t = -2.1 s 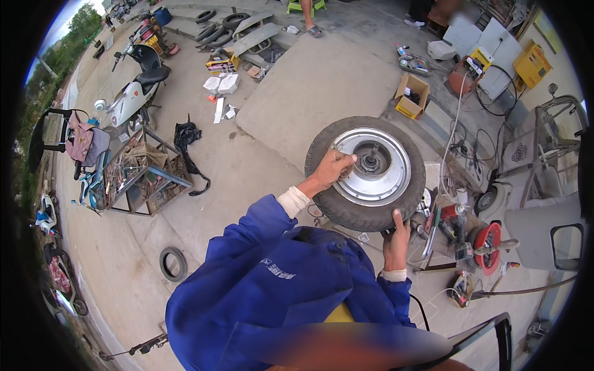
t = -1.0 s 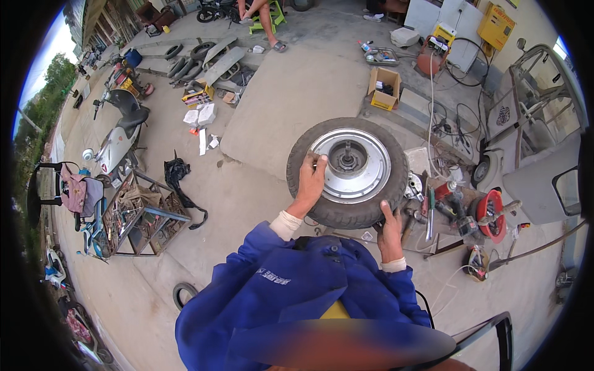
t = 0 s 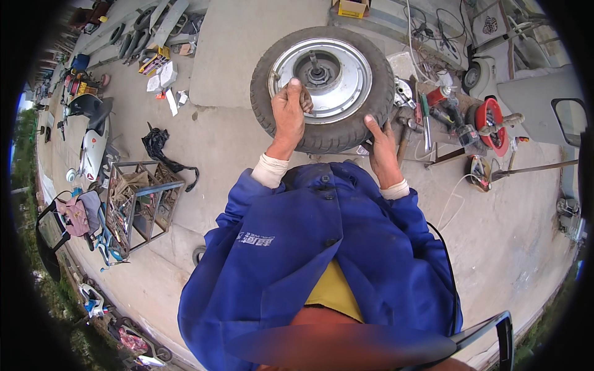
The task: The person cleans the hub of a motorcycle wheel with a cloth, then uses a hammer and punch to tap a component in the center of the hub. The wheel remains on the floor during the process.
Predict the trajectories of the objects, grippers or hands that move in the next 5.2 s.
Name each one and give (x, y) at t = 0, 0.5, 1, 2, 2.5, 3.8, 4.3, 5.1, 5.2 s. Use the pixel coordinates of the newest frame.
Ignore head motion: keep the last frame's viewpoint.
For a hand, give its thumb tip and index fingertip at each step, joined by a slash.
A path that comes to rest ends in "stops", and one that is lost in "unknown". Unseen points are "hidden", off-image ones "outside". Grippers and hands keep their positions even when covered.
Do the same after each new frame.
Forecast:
small metal sleeve: hidden hidden hidden (309, 101) (308, 100) (296, 99) (295, 102) hidden hidden
left hand: (292, 78)/(299, 101) (296, 80)/(304, 103) (319, 85)/(318, 97) (311, 111)/(310, 102) (312, 112)/(307, 95) (304, 84)/(308, 101) (300, 83)/(306, 104) (303, 81)/(294, 102) (298, 81)/(296, 103)
right hand: (368, 116)/(374, 110) (368, 116)/(375, 109) (367, 117)/(373, 109) (312, 106)/(306, 93) (303, 109)/(305, 96) (374, 109)/(378, 104) (373, 110)/(378, 105) (368, 115)/(376, 112) (367, 114)/(375, 111)

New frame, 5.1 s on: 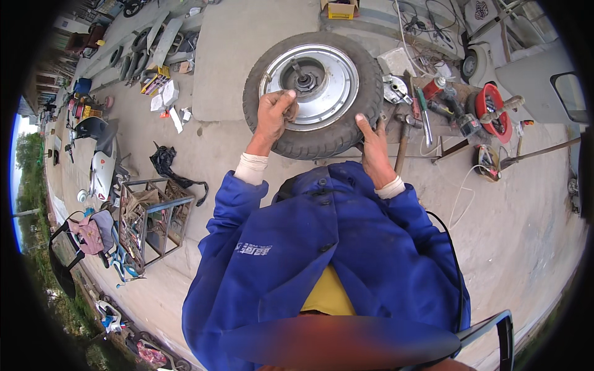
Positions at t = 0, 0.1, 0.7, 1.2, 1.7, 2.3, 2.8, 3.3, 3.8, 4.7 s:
left hand: (290, 90)/(285, 112) (284, 91)/(286, 112) (285, 87)/(287, 109) (299, 93)/(298, 119) (286, 83)/(298, 103) (290, 90)/(294, 103) (302, 112)/(297, 100) (299, 115)/(302, 100) (290, 93)/(291, 108) (290, 94)/(281, 115)
right hand: (360, 116)/(370, 112) (358, 115)/(369, 111) (343, 130)/(356, 121) (344, 129)/(355, 121) (354, 122)/(363, 115) (352, 125)/(359, 119) (351, 120)/(374, 97) (362, 111)/(366, 104) (357, 118)/(367, 111) (349, 124)/(360, 117)

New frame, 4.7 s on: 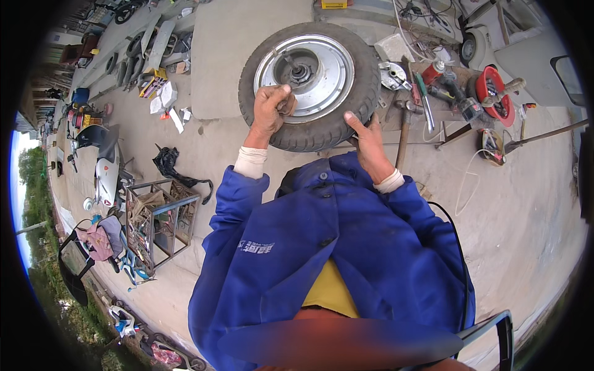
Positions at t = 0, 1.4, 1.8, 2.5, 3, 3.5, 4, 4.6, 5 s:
small metal sleeve: hidden hidden hidden (295, 105) hidden hidden hidden (277, 102) hidden
left hand: (284, 87)/(277, 108) (280, 76)/(284, 100) (291, 79)/(297, 97) (302, 106)/(301, 90) (295, 80)/(292, 101) (297, 80)/(289, 102) (288, 82)/(286, 103) (285, 83)/(288, 105) (283, 81)/(280, 103)
right hand: (347, 114)/(359, 106) (337, 124)/(351, 111) (339, 122)/(348, 112) (337, 123)/(349, 110) (345, 115)/(357, 106) (351, 111)/(358, 105) (346, 116)/(354, 109) (356, 108)/(362, 102) (353, 111)/(359, 105)

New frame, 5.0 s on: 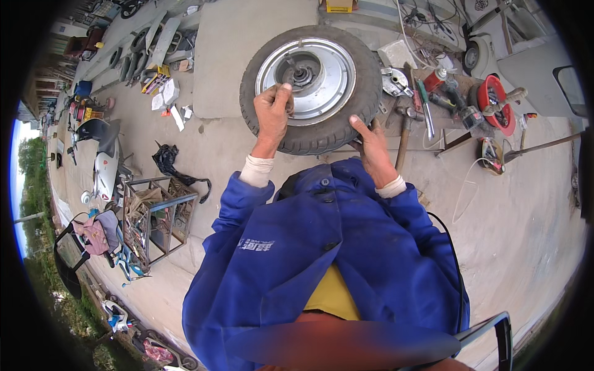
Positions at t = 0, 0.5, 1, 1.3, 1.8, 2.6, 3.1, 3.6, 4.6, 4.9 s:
left hand: (284, 84)/(280, 106) (296, 78)/(297, 101) (305, 79)/(303, 104) (310, 78)/(306, 101) (311, 87)/(304, 104) (301, 83)/(299, 104) (297, 84)/(291, 107) (292, 82)/(291, 105) (282, 86)/(277, 106) (277, 87)/(279, 105)
right hand: (353, 116)/(360, 110) (348, 122)/(357, 115) (347, 122)/(356, 114) (347, 121)/(356, 113) (343, 125)/(353, 119) (353, 116)/(361, 112) stops

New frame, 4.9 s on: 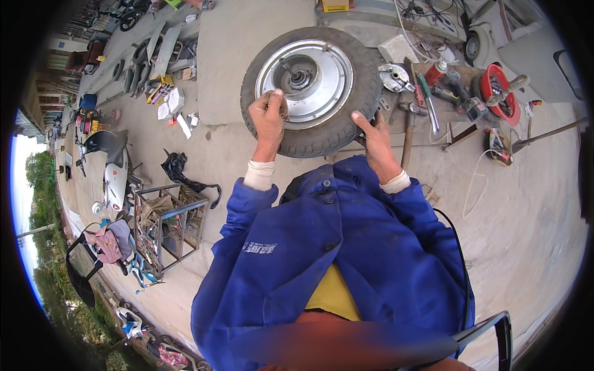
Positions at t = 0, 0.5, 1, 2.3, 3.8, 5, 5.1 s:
left hand: (276, 91)/(279, 109) (296, 85)/(297, 107) (294, 84)/(301, 102) (298, 89)/(299, 105) (289, 89)/(295, 108) (295, 83)/(301, 103) (296, 83)/(301, 105)

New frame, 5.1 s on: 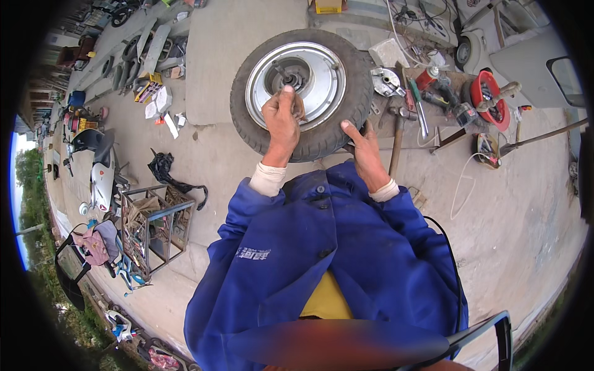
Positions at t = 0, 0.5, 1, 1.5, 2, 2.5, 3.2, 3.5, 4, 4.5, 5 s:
small metal sleeve: hidden (293, 98) (279, 105) (284, 114) (274, 113) hidden hidden hidden hidden hidden hidden
left hand: (288, 86)/(292, 109) (300, 91)/(301, 107) (286, 93)/(296, 105) (294, 103)/(295, 107) (279, 99)/(284, 109) (270, 93)/(275, 119) (282, 83)/(290, 107) (302, 86)/(301, 113) (308, 91)/(300, 113) (307, 90)/(299, 111) (292, 92)/(287, 116)
right hand: (345, 123)/(352, 115) (344, 121)/(351, 114) (342, 124)/(349, 116) (350, 111)/(356, 104) (355, 112)/(361, 106) (352, 111)/(359, 104) (343, 123)/(354, 113) (343, 122)/(354, 114) (343, 123)/(354, 114) (348, 114)/(357, 104) (354, 108)/(360, 99)

